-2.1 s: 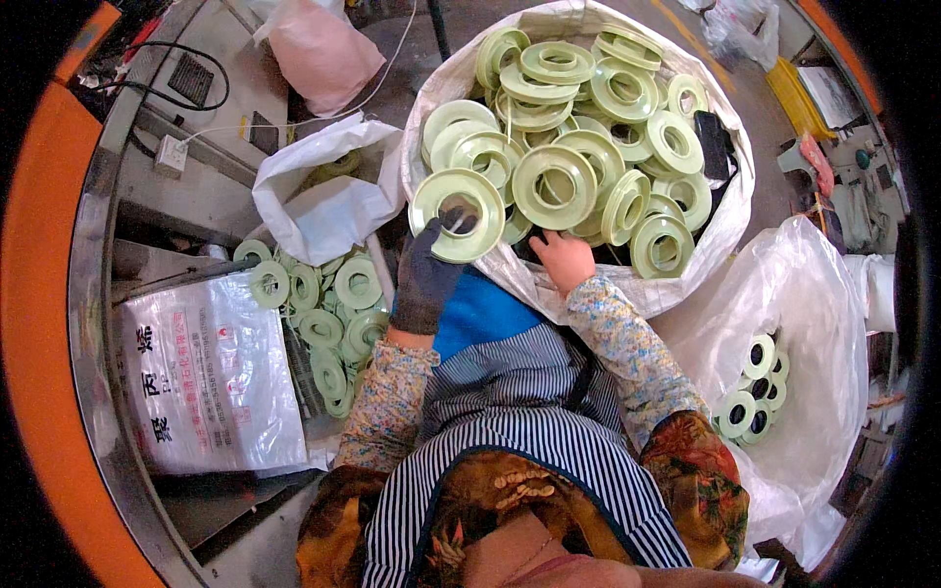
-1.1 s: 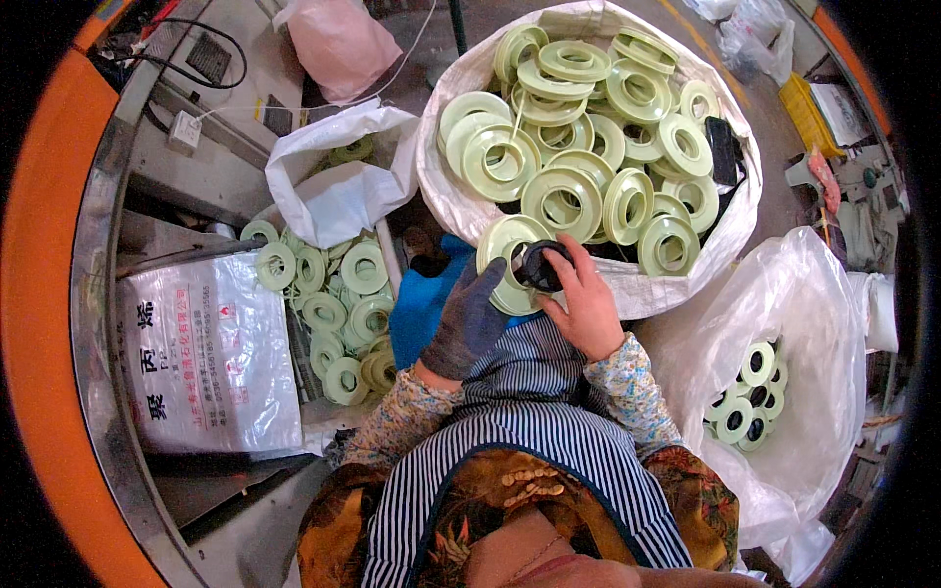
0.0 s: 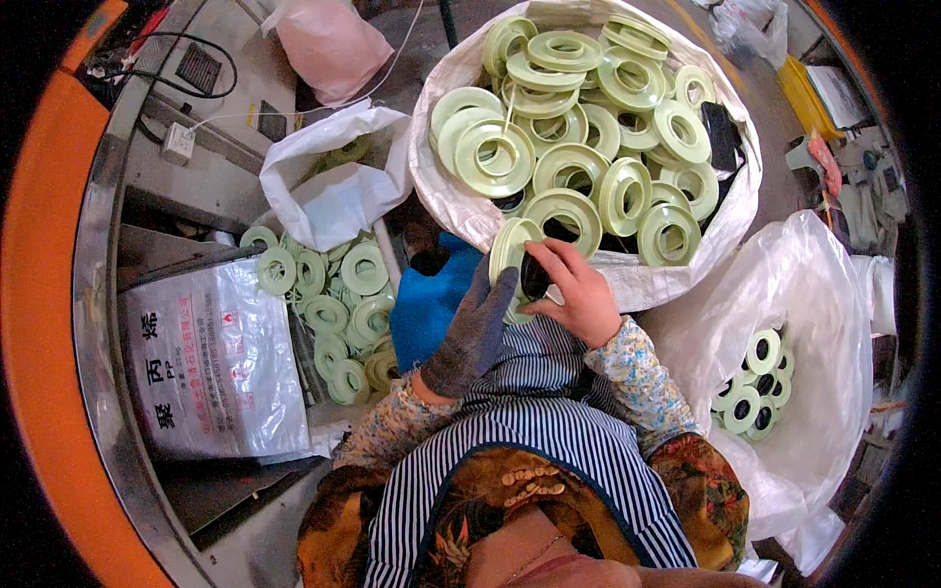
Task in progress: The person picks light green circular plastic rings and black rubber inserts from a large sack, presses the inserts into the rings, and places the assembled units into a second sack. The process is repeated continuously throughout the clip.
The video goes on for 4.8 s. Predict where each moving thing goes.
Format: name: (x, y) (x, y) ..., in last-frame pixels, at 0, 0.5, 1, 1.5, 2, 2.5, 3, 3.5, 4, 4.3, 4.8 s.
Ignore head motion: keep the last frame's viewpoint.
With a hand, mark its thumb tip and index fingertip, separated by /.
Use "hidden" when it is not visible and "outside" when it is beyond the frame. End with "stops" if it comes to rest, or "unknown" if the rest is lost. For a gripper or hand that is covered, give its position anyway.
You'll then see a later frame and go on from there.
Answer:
light green plastic ring: (518, 268) (508, 275) (506, 271) (510, 280) (567, 281) (547, 273) (533, 287) (716, 302) (767, 348) stops
black rubber insert: (535, 273) (529, 282) (529, 282) (531, 286) (551, 283) (569, 282) (554, 294) (730, 299) hidden hidden hidden
light green plastic ring: (562, 225) (562, 225) (562, 225) (562, 225) (562, 225) (562, 225) (562, 225) (562, 225) (507, 265) (469, 284) (514, 282)
left hand: (508, 296)/(520, 264) (517, 312)/(526, 272) (503, 315)/(512, 271) (502, 314)/(497, 270) (554, 321)/(564, 274) (554, 304)/(543, 248) (561, 319)/(543, 249) (533, 264)/(518, 220) (494, 270)/(495, 241) (434, 278)/(445, 266) (503, 292)/(501, 259)
right hand: (532, 308)/(529, 244) (533, 314)/(518, 263) (533, 316)/(518, 260) (521, 320)/(536, 252) (595, 272)/(560, 280) (554, 315)/(575, 251) (547, 330)/(560, 265) (691, 279)/(652, 237) (548, 275)/(548, 268) (594, 249)/(593, 235) (583, 246)/(588, 228)

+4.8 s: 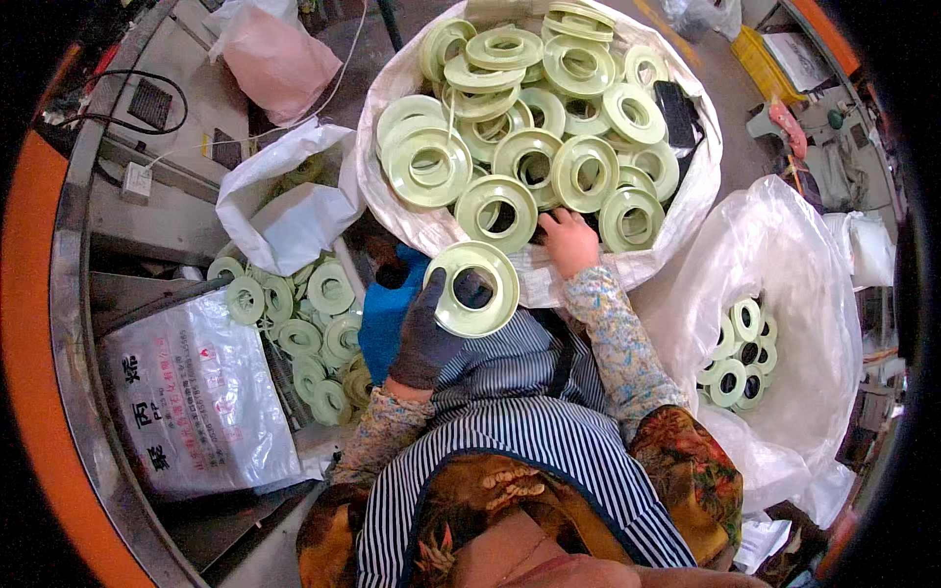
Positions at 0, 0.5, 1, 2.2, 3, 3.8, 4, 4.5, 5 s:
light green plastic ring: (472, 288) (465, 293) (469, 288) (468, 289) (488, 281) (751, 313) stops
black rubber insert: hidden (559, 220) (503, 274) (496, 280) (501, 284) (706, 311) (747, 316) stops
light green plastic ring: (496, 215) (496, 215) (496, 215) (496, 215) (496, 215) (496, 215) (513, 222) (502, 226) (459, 274)
left hand: (464, 299)/(459, 266) (472, 309)/(459, 266) (483, 300)/(465, 262) (470, 304)/(467, 258) (480, 296)/(476, 254) (495, 219)/(477, 178) (499, 223)/(496, 181) (490, 217)/(484, 176) (446, 289)/(436, 264)
right hand: (545, 241)/(548, 222) (543, 246)/(559, 206) (493, 311)/(509, 280) (507, 319)/(496, 295) (503, 280)/(494, 272) (568, 241)/(558, 237) (555, 238)/(552, 230) (527, 249)/(523, 216) (537, 235)/(542, 221)

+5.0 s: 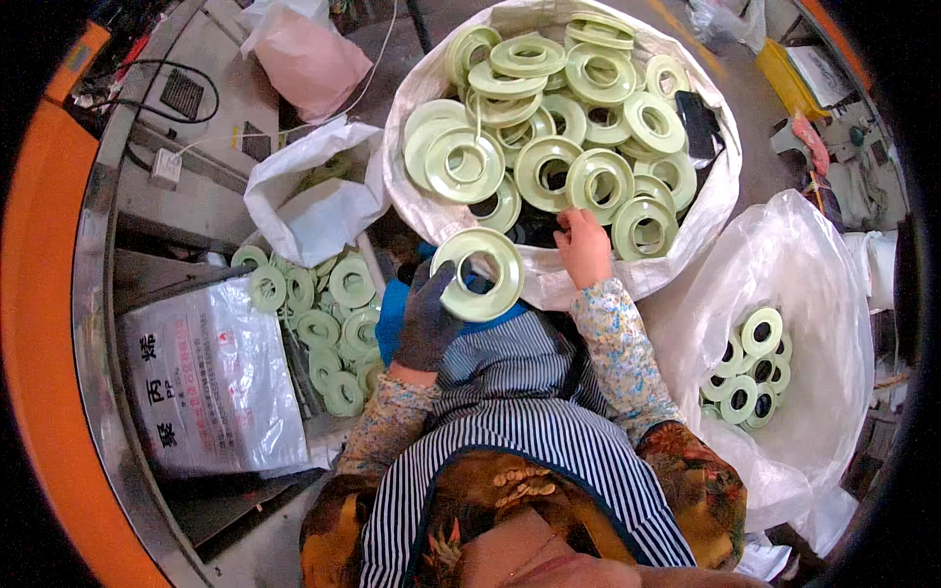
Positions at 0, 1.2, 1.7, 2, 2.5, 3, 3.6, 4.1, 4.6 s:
light green plastic ring: (476, 273) (492, 273) (521, 264) (748, 339) (759, 331) stops
black rubber insert: hidden (514, 279) (515, 263) (607, 286) (759, 331) stops
light green plastic ring: (465, 165) (465, 165) (465, 165) (465, 165) (468, 190) (475, 268) (486, 278) stops
left hand: (463, 288)/(455, 263) (490, 292)/(495, 258) (500, 301)/(487, 263) (461, 246)/(436, 216) (439, 199)/(420, 181) (469, 288)/(461, 259) (500, 301)/(486, 256) (494, 301)/(484, 260) (488, 294)/(488, 258)
right hand: (556, 241)/(561, 227) (508, 309)/(502, 257) (545, 259)/(525, 249) (663, 250)/(641, 219) (570, 238)/(564, 225) (552, 239)/(550, 233) (503, 262)/(500, 244) (497, 314)/(500, 253) (505, 318)/(497, 248)

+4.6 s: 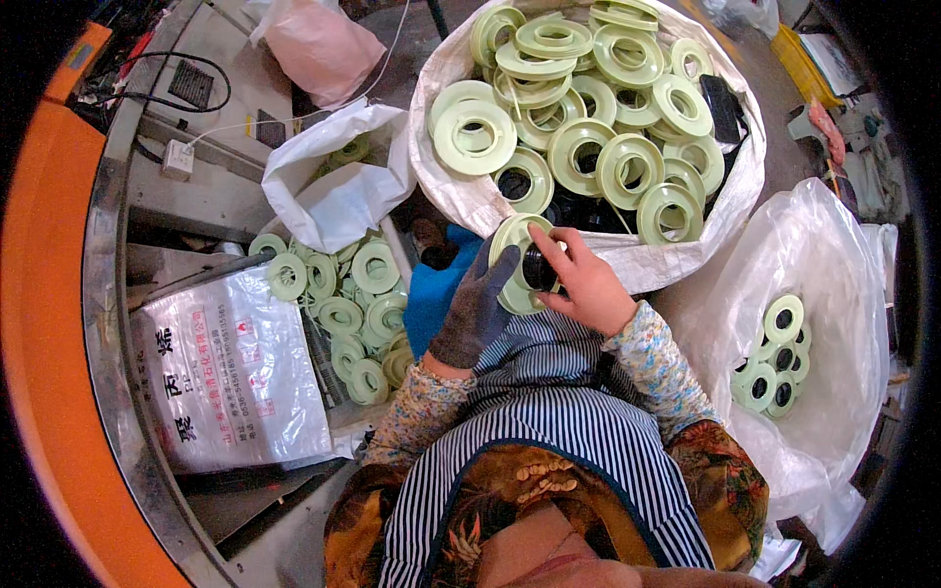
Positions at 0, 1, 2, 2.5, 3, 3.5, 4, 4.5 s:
light green plastic ring: (522, 263) (786, 288) hidden hidden hidden hidden hidden hidden
black rubber insert: (540, 266) (793, 288) hidden hidden hidden hidden hidden hidden
light green plastic ring: (473, 137) (473, 137) (498, 230) (525, 243) (522, 243) (548, 241) (813, 267) hidden
black rubber insert: hidden hidden (582, 216) (544, 252) (540, 251) (541, 243) (802, 267) hidden
left hand: (524, 277)/(525, 239) (495, 245)/(472, 204) (487, 256)/(479, 217) (521, 260)/(525, 221) (530, 266)/(518, 216) (522, 294)/(509, 245) (522, 232)/(501, 194) (521, 196)/(499, 161)
right hand: (540, 302)/(533, 229) (695, 231)/(662, 216) (591, 208)/(593, 192) (539, 284)/(538, 210) (531, 282)/(540, 214) (567, 238)/(535, 241) (690, 216)/(647, 191) (556, 217)/(559, 213)

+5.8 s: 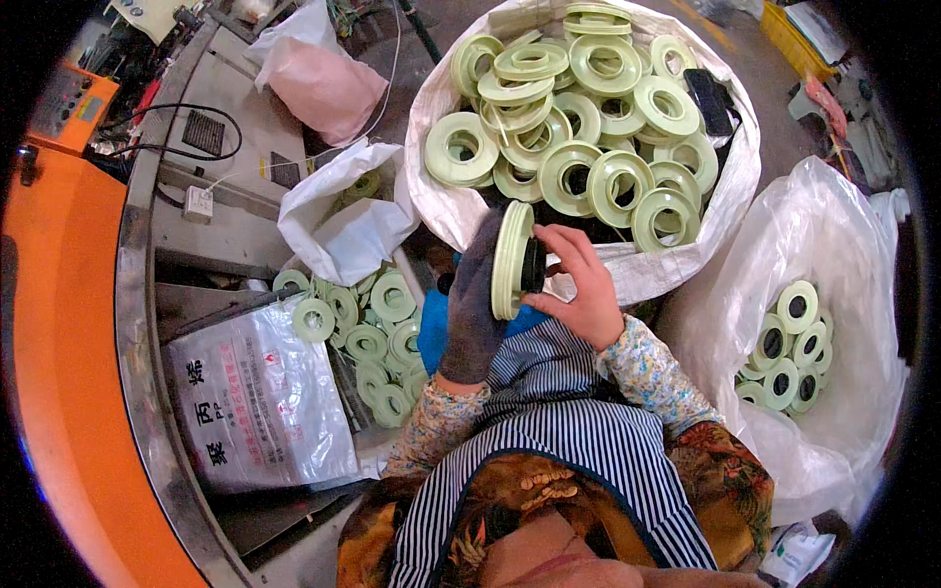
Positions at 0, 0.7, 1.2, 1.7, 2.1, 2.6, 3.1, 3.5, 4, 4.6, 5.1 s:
light green plastic ring: (512, 262) (522, 265) (758, 271) (751, 349) (759, 264) (492, 276) (488, 283) (486, 276) (487, 284) (498, 289) (501, 288)
black rubber insert: (534, 265) (544, 264) (751, 263) (754, 352) (776, 271) (514, 274) (505, 283) (496, 281) (506, 287) (517, 291) (524, 284)
left hand: (512, 273)/(500, 235) (506, 278)/(511, 240) (514, 277)/(502, 241) (521, 289)/(525, 266) (584, 308)/(596, 267) (521, 312)/(486, 261) (483, 311)/(480, 273) (500, 319)/(475, 275) (489, 313)/(478, 275) (505, 330)/(486, 288) (494, 315)/(494, 273)
right hand: (528, 299)/(540, 227) (532, 288)/(550, 243) (776, 276)/(763, 254) (752, 346)/(773, 334) (765, 306)/(785, 245) (524, 312)/(523, 236) (528, 313)/(482, 270) (505, 316)/(505, 233) (518, 318)/(500, 257) (526, 328)/(507, 254) (519, 321)/(527, 248)

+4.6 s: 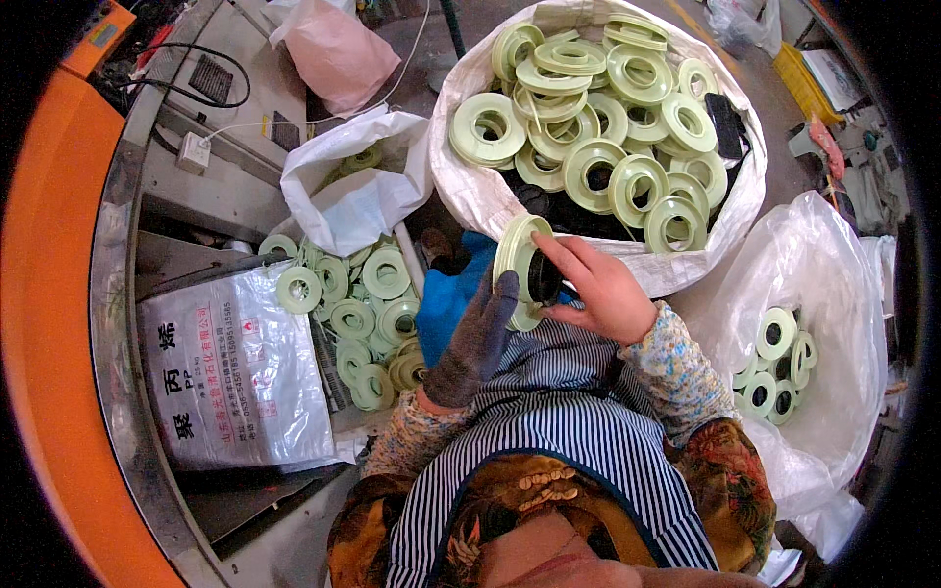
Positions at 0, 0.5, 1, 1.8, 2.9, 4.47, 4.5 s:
light green plastic ring: (522, 270) (526, 269) (691, 246) hidden hidden hidden hidden
black rubber insert: (544, 273) (548, 268) (695, 244) hidden hidden hidden hidden
light green plastic ring: (488, 128) (488, 128) (488, 128) (503, 202) (542, 233) hidden hidden
black rubber insert: hidden hidden hidden (534, 195) (553, 238) hidden hidden
light green plastic ring: hidden hidden hidden (486, 133) (486, 133) (539, 225) (539, 226)
left hand: (524, 312)/(515, 267) (522, 294)/(521, 253) (507, 256)/(485, 221) (504, 217)/(481, 185) (546, 247)/(533, 202) (521, 255)/(521, 214) (523, 257)/(522, 214)
right hand: (548, 312)/(540, 234) (540, 304)/(554, 233) (653, 217)/(619, 213) (545, 224)/(554, 207) (550, 263)/(558, 210) (553, 267)/(556, 231) (553, 271)/(552, 228)

